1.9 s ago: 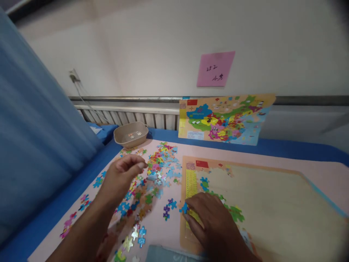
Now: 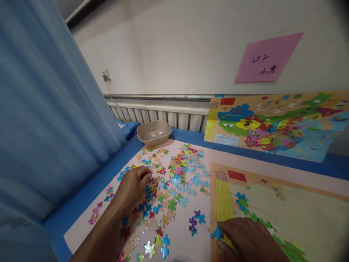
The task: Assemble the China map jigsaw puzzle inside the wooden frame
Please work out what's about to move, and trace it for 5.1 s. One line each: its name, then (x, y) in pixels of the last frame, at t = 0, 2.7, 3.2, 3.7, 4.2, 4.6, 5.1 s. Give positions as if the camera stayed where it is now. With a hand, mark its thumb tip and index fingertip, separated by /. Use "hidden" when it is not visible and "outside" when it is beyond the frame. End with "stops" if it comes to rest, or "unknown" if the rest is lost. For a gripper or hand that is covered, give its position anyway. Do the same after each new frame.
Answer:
blue and peach jigsaw piece: hidden hidden hidden hidden (213, 239) (210, 250) (210, 250)
left hand: (149, 173)/(151, 178) (157, 206)/(158, 206) (162, 207)/(162, 209) (159, 205)/(160, 207) (166, 205)/(169, 213) (138, 171)/(142, 171) (139, 208)/(147, 209)

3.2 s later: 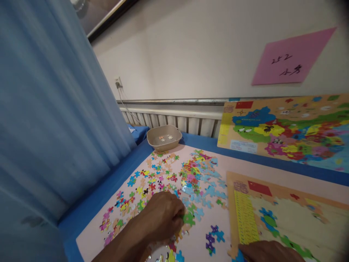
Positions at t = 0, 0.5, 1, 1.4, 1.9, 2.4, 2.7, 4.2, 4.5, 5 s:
left hand: (174, 218)/(174, 220) (171, 216)/(172, 218) (179, 216)/(183, 226) (150, 177)/(153, 177) (150, 218)/(158, 220) (161, 230)/(167, 239) (169, 239)/(172, 241) (181, 231)/(177, 244) (168, 231)/(179, 232) (156, 224)/(163, 227)

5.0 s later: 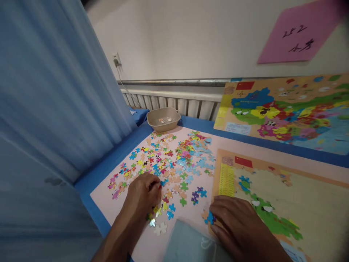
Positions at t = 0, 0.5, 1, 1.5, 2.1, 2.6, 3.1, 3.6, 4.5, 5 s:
left hand: (154, 185)/(160, 187) (163, 197)/(165, 197) (163, 195)/(167, 195) (163, 197)/(169, 193) (161, 188)/(168, 186) (167, 177)/(165, 175) unknown
right hand: (217, 219)/(209, 215) (218, 218)/(209, 214) (217, 218)/(209, 215) (215, 218)/(208, 214) (218, 219)/(209, 216) (216, 219)/(209, 213) (214, 219)/(206, 210) (212, 215)/(212, 215) (207, 214)/(210, 212) (215, 219)/(208, 214)

